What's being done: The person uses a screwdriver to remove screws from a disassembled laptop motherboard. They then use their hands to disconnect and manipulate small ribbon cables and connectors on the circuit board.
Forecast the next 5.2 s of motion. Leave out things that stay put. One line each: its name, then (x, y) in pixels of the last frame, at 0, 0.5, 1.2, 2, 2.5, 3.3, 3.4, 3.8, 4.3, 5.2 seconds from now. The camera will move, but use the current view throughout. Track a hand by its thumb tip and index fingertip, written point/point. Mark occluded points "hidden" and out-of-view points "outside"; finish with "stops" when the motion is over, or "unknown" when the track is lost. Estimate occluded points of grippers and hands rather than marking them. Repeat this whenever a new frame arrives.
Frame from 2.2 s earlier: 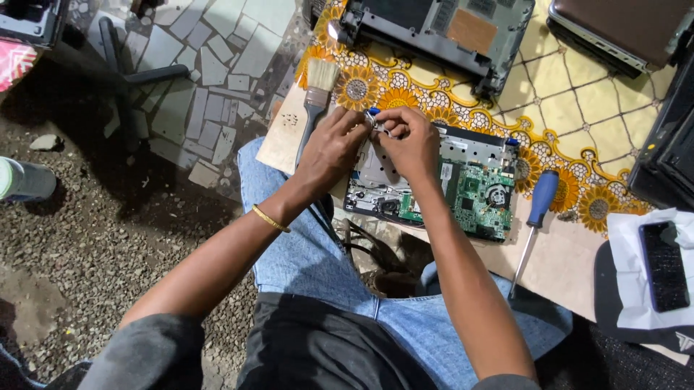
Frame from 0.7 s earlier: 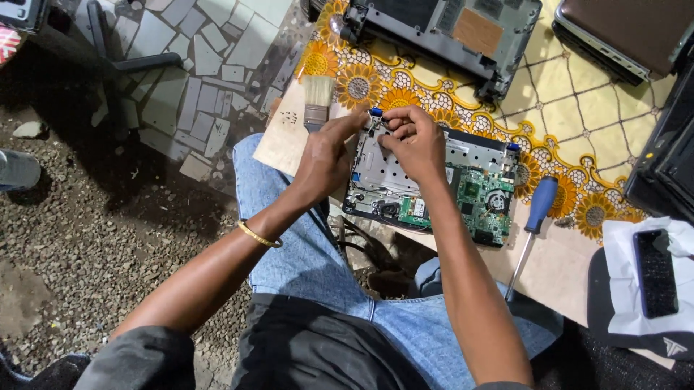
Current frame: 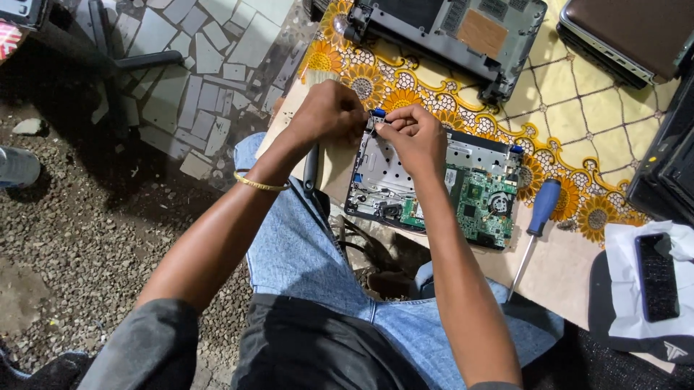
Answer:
thin black laptop cable with connector: (372, 126) (374, 122) (379, 126) (377, 128) (381, 131) (381, 126) (381, 128) (385, 133) (402, 146) (412, 145)
left hand: (363, 118)/(366, 119) (373, 126)/(373, 131) (370, 124)/(376, 118) (367, 126)/(379, 119) (376, 128)/(380, 119) (375, 132)/(379, 122) (376, 132)/(379, 123) (375, 132)/(381, 125) (372, 137)/(380, 140) (373, 135)/(379, 139)
right hand: (378, 131)/(387, 121) (382, 128)/(387, 120) (387, 132)/(389, 119) (379, 137)/(388, 122) (381, 146)/(390, 134) (396, 135)/(386, 118) (398, 130)/(389, 119) (402, 143)/(394, 133) (435, 163)/(431, 151) (451, 156)/(446, 146)

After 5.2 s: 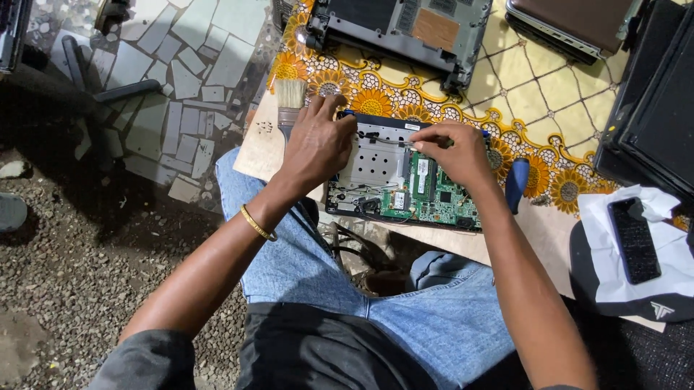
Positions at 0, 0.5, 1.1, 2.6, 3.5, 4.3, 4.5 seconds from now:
thin black laptop cable with connector: (382, 140) (381, 135) (377, 134) (380, 125) stops
left hand: (344, 134)/(350, 138) (337, 103)/(354, 92) (326, 133)/(341, 132) (337, 127)/(339, 131) (323, 141)/(340, 121) (339, 131)/(343, 121) (339, 134)/(343, 123)
right hand: (420, 145)/(415, 136) (422, 146)/(421, 135) (421, 143)/(421, 132) (419, 130)/(423, 121) stops

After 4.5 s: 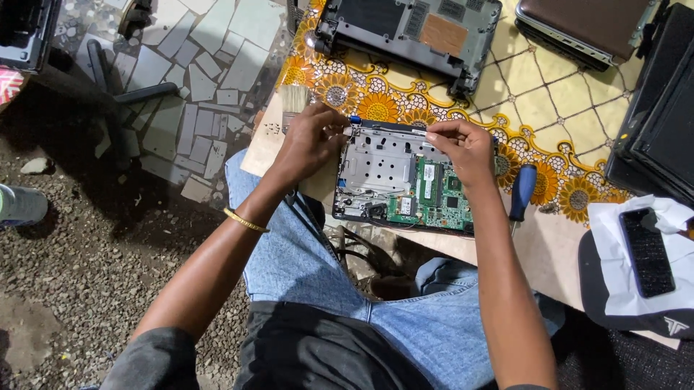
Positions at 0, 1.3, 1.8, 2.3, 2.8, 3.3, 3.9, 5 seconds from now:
thin black laptop cable with connector: (385, 132) (325, 132) (317, 129) (342, 135) (366, 142) (385, 137) (360, 130) (346, 133)
left hand: (345, 138)/(349, 127) (293, 133)/(295, 121) (293, 130)/(288, 112) (232, 128)/(227, 109) (356, 137)/(360, 120) (379, 142)/(386, 130) (349, 138)/(345, 136) (340, 141)/(342, 130)
right hand: (422, 136)/(429, 126) (422, 134)/(426, 126) (337, 156)/(342, 127) (351, 142)/(354, 134) (375, 160)/(381, 144) (384, 143)/(376, 125) (373, 140)/(375, 128) (355, 128)/(352, 122)

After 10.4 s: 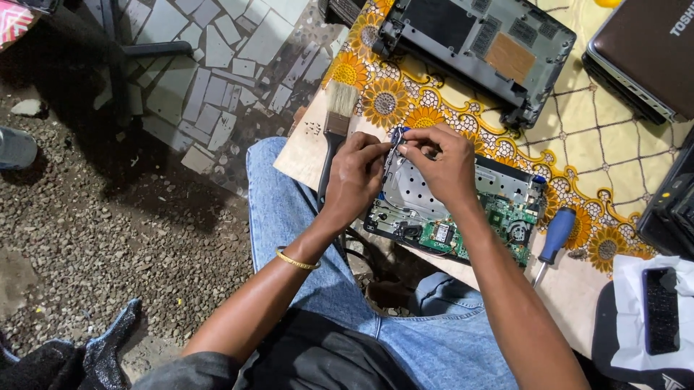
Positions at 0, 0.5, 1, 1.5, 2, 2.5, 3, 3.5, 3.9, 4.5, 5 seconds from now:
left hand: (379, 162)/(392, 150) (377, 160)/(388, 142) (378, 159)/(387, 144) (379, 158)/(389, 142) (379, 158)/(389, 144) (395, 156)/(392, 149) (393, 156)/(389, 153) (390, 154)/(386, 153) (389, 154)/(385, 153) (381, 153)/(386, 149) (381, 159)/(394, 142)
right hand: (405, 149)/(406, 136) (410, 138)/(407, 134) (407, 152)/(408, 142) (412, 140)/(412, 138) (425, 141)/(420, 140) (420, 154)/(419, 138) (411, 154)/(413, 138) (404, 153)/(405, 138) stops

